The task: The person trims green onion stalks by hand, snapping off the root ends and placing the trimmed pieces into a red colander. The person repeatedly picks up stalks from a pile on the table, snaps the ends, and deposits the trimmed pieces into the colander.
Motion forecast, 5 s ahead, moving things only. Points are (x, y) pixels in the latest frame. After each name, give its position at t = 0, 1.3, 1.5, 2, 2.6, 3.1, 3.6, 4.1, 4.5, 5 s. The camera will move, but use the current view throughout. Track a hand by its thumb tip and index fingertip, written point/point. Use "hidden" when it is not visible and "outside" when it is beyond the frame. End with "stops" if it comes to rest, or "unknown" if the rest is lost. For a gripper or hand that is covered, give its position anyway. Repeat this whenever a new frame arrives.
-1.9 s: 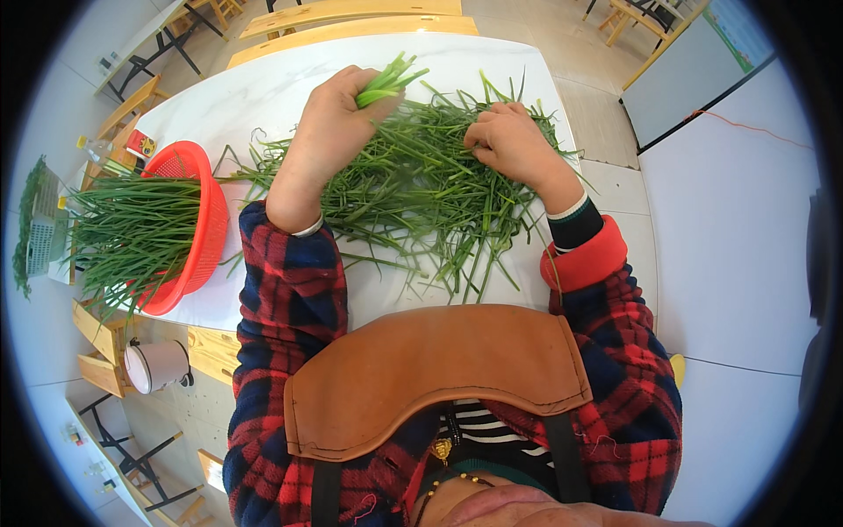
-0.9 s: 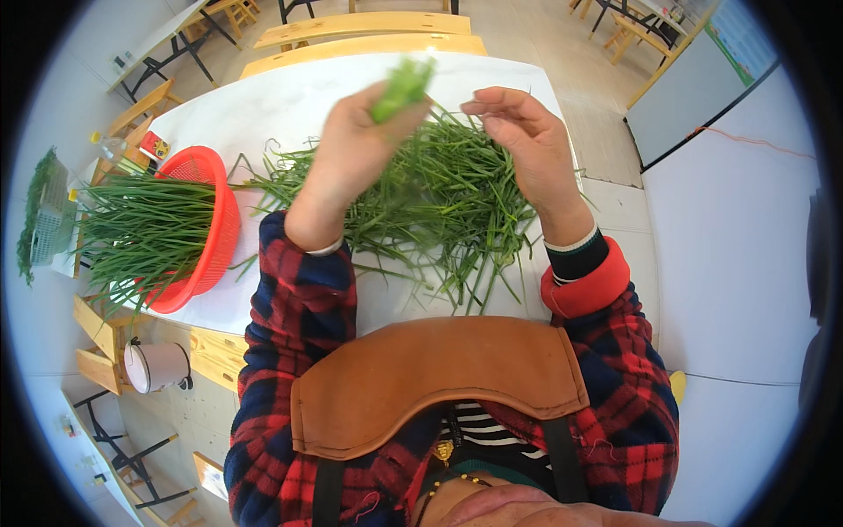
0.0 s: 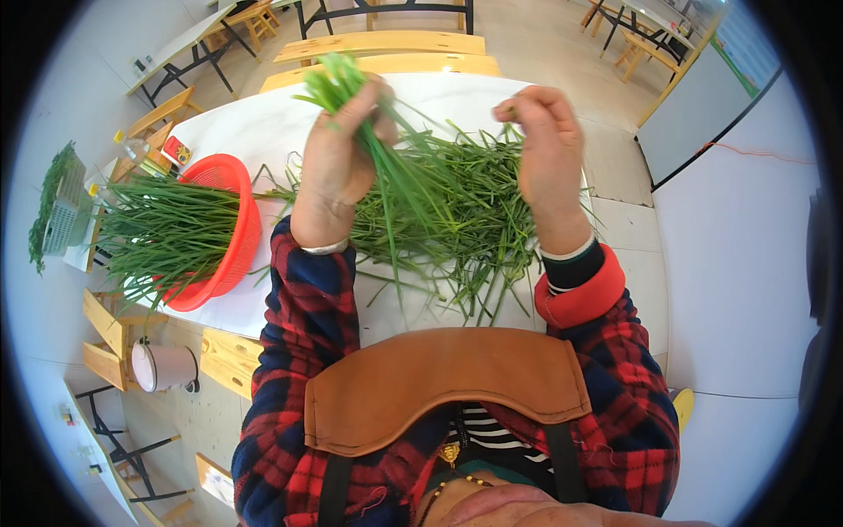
thick bunch of green onions: (375, 138) (360, 137) (365, 140) (362, 143) (354, 143) (355, 141) (339, 131) (344, 134) (346, 137) (358, 134)
left hand: (363, 86)/(376, 81) (290, 83)/(301, 76) (301, 83)/(313, 79) (283, 83)/(294, 81) (269, 85)/(281, 83) (283, 84)/(297, 81) (252, 88)/(263, 85) (262, 85)/(278, 81) (268, 88)/(284, 86) (298, 84)/(313, 81)
right hand: (524, 101)/(516, 96) (446, 163)/(445, 157) (445, 161)/(448, 156) (459, 142)/(448, 143) (458, 139)/(450, 143) (425, 173)/(415, 174) (466, 137)/(457, 153) (455, 167)/(451, 174) (476, 137)/(470, 151) (431, 172)/(428, 172)

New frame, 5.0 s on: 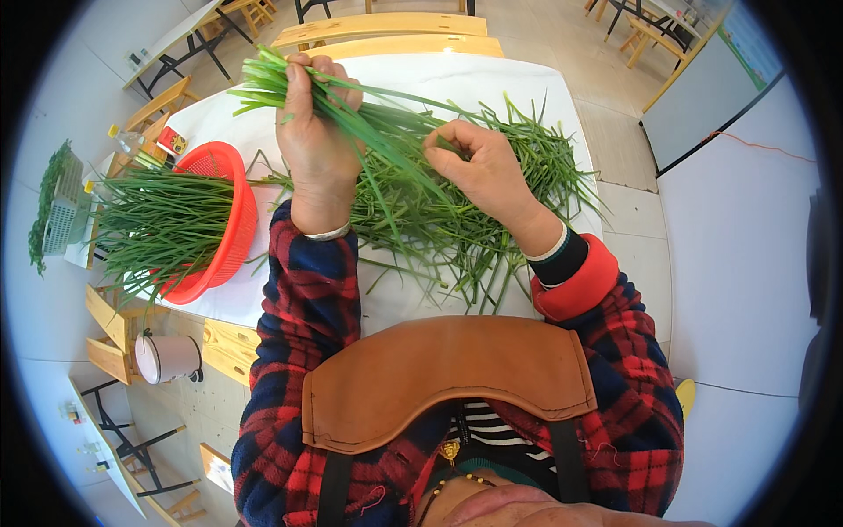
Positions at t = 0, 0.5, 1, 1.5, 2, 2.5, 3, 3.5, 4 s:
thick bunch of green onions: (353, 116) (328, 111) (336, 111) (340, 114) (314, 111) (319, 112) (210, 123) (159, 207) hidden
left hand: (288, 66)/(304, 62) (241, 76)/(251, 73) (255, 74)/(268, 68) (272, 75)/(286, 72) (241, 90)/(255, 85) (244, 92)/(259, 87) (170, 97)/(186, 88) (190, 198)/(193, 191) (284, 223)/(296, 180)
right hand: (432, 154)/(428, 154) (522, 86)/(518, 91) (444, 140)/(434, 144) (438, 148)/(424, 160) (423, 170)/(421, 186) (517, 104)/(507, 93) (484, 111)/(484, 95) (477, 116)/(478, 112) (476, 123)/(471, 110)

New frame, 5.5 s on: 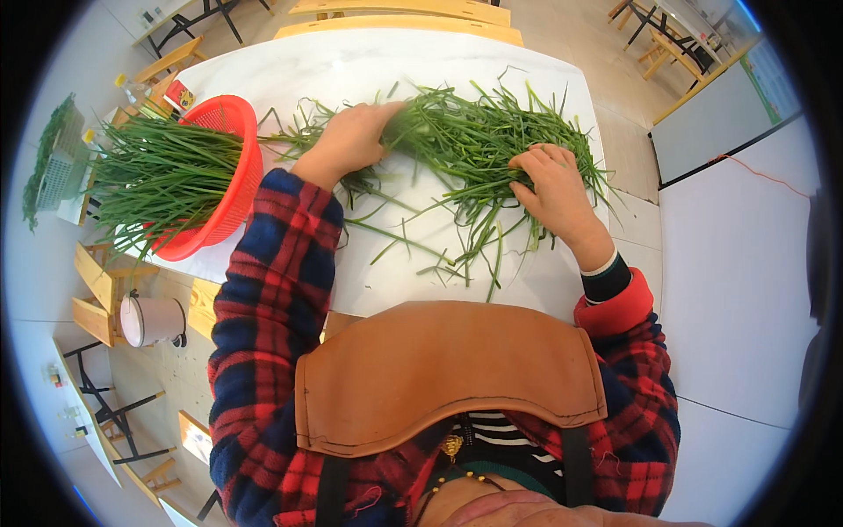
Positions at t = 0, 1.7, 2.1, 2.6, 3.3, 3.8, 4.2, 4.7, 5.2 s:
thin bunch of green onion stalks: hidden hidden (400, 145) (334, 120) (423, 167) (288, 114) (301, 114) (312, 114) (347, 118)
loose pile of green onion leaves: (474, 148) (448, 148) (448, 148) (448, 148) (448, 148) (451, 145) (461, 143) (455, 153) (455, 153)
left hand: (381, 147)/(401, 106) (340, 101)/(343, 92) (422, 151)/(423, 136) (328, 98)/(350, 95) (443, 171)/(446, 157) (277, 91)/(297, 86) (292, 91)/(313, 85) (308, 92)/(328, 91) (350, 101)/(366, 106)
right hand: (518, 182)/(516, 165) (450, 101)/(447, 97) (434, 132)/(432, 123) (472, 159)/(482, 157) (462, 156)/(466, 154) (386, 168)/(357, 162) (491, 161)/(474, 147) (456, 153)/(446, 145) (400, 117)/(396, 113)

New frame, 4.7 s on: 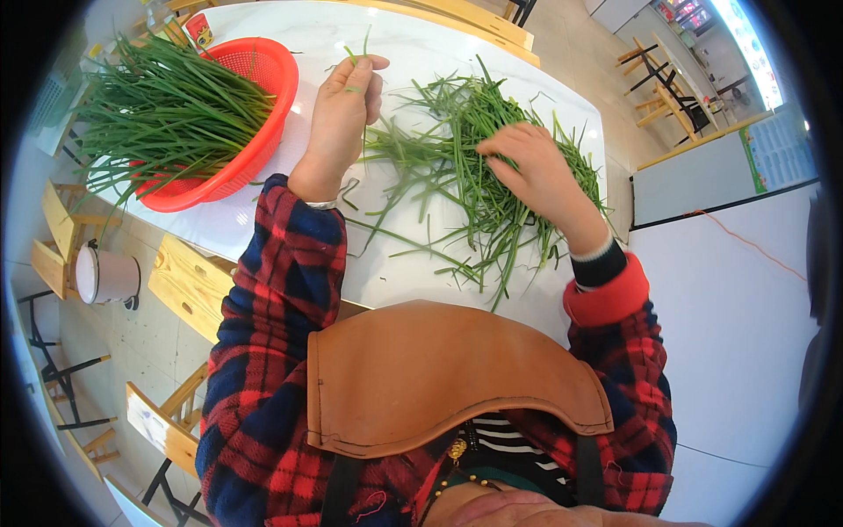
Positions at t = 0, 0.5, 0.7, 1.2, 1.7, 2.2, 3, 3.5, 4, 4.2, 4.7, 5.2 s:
thin bunch of green onion stalks: (362, 84) (392, 99) (412, 113) (352, 69) (357, 83) (393, 92) (319, 89) (327, 97) (379, 110) (396, 125) (371, 122) (368, 132)
left hand: (365, 61)/(385, 66) (403, 83)/(414, 93) (434, 114)/(440, 121) (333, 45)/(359, 48) (367, 52)/(372, 46) (409, 76)/(413, 79) (301, 40)/(331, 34) (308, 40)/(340, 36) (382, 61)/(408, 75) (430, 93)/(437, 108) (408, 76)/(414, 87) (401, 74)/(408, 84)
right hand: (495, 163)/(487, 153) (448, 114)/(446, 109) (447, 108)/(444, 96) (452, 120)/(448, 116) (451, 76)/(443, 76) (431, 80)/(421, 71) (505, 133)/(504, 106) (504, 198)/(492, 181) (455, 176)/(455, 179) (471, 140)/(456, 141) (480, 175)/(486, 189) (458, 239)/(448, 237)

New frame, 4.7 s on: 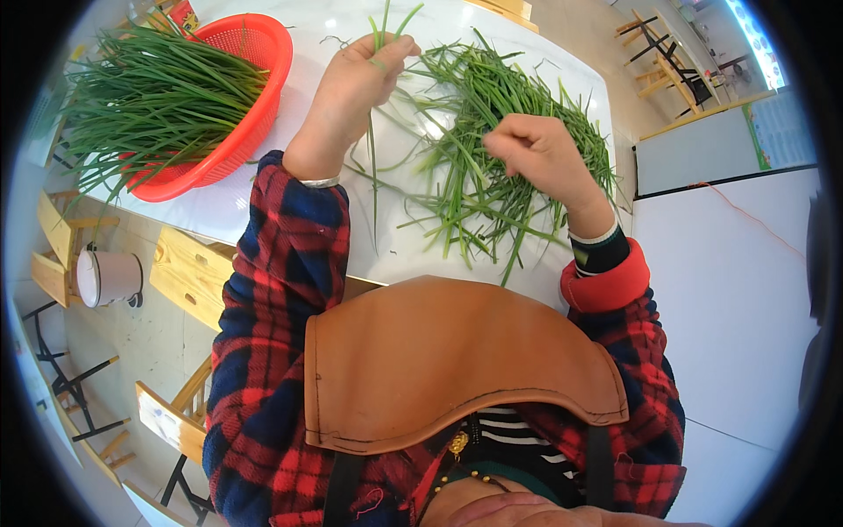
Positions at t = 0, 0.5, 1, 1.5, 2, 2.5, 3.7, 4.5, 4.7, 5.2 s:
thin bunch of green onion stalks: (373, 90) (370, 101) (385, 83) (323, 60) (337, 94) (348, 96) (369, 108) (418, 96) (429, 102) (456, 110)
left hand: (410, 40)/(417, 52) (403, 39)/(410, 49) (424, 51)/(431, 54) (275, 6)/(299, 3) (319, 13)/(336, 18) (337, 19)/(357, 26) (375, 41)/(394, 53) (404, 23)/(423, 37) (423, 41)/(435, 56) (471, 65)/(476, 80)
right hand: (491, 141)/(497, 155) (469, 209)/(459, 207) (477, 96)/(468, 92) (488, 140)/(484, 143) (442, 204)/(440, 195) (536, 149)/(549, 129) (539, 143)/(547, 149) (564, 126)/(559, 132) (581, 118)/(575, 119) (558, 92)/(559, 92)

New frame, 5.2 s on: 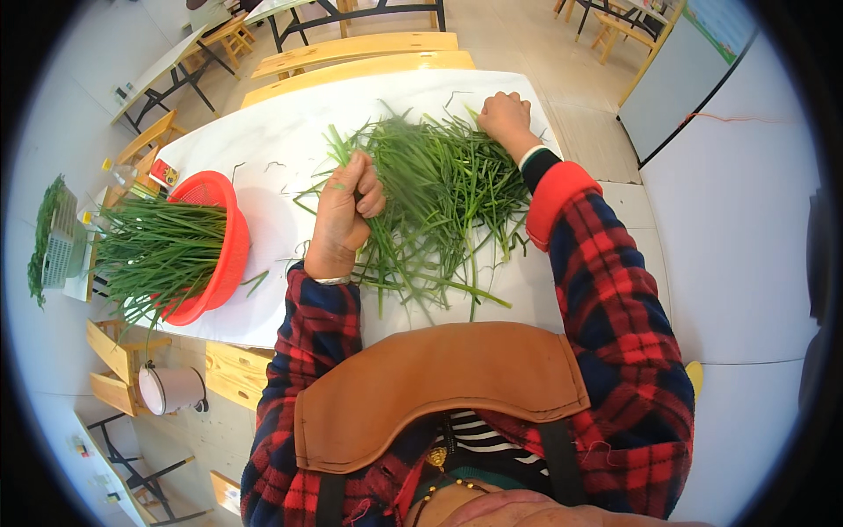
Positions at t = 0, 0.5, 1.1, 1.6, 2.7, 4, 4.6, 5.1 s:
thin bunch of green onion stalks: (361, 195) (381, 200) (386, 199) (383, 206) (366, 193) (347, 205) (352, 201) (358, 196)
left hand: (354, 153)/(367, 162) (400, 168)/(403, 169) (403, 172)/(403, 174) (388, 168)/(391, 172) (352, 154)/(366, 149) (303, 156)/(315, 162) (321, 153)/(335, 158) (350, 156)/(367, 159)
right hand: (483, 114)/(486, 113) (433, 155)/(441, 148) (426, 173)/(429, 169) (436, 156)/(431, 173) (488, 120)/(487, 98) (477, 208)/(487, 202) (478, 168)/(475, 167) (466, 166)/(468, 164)

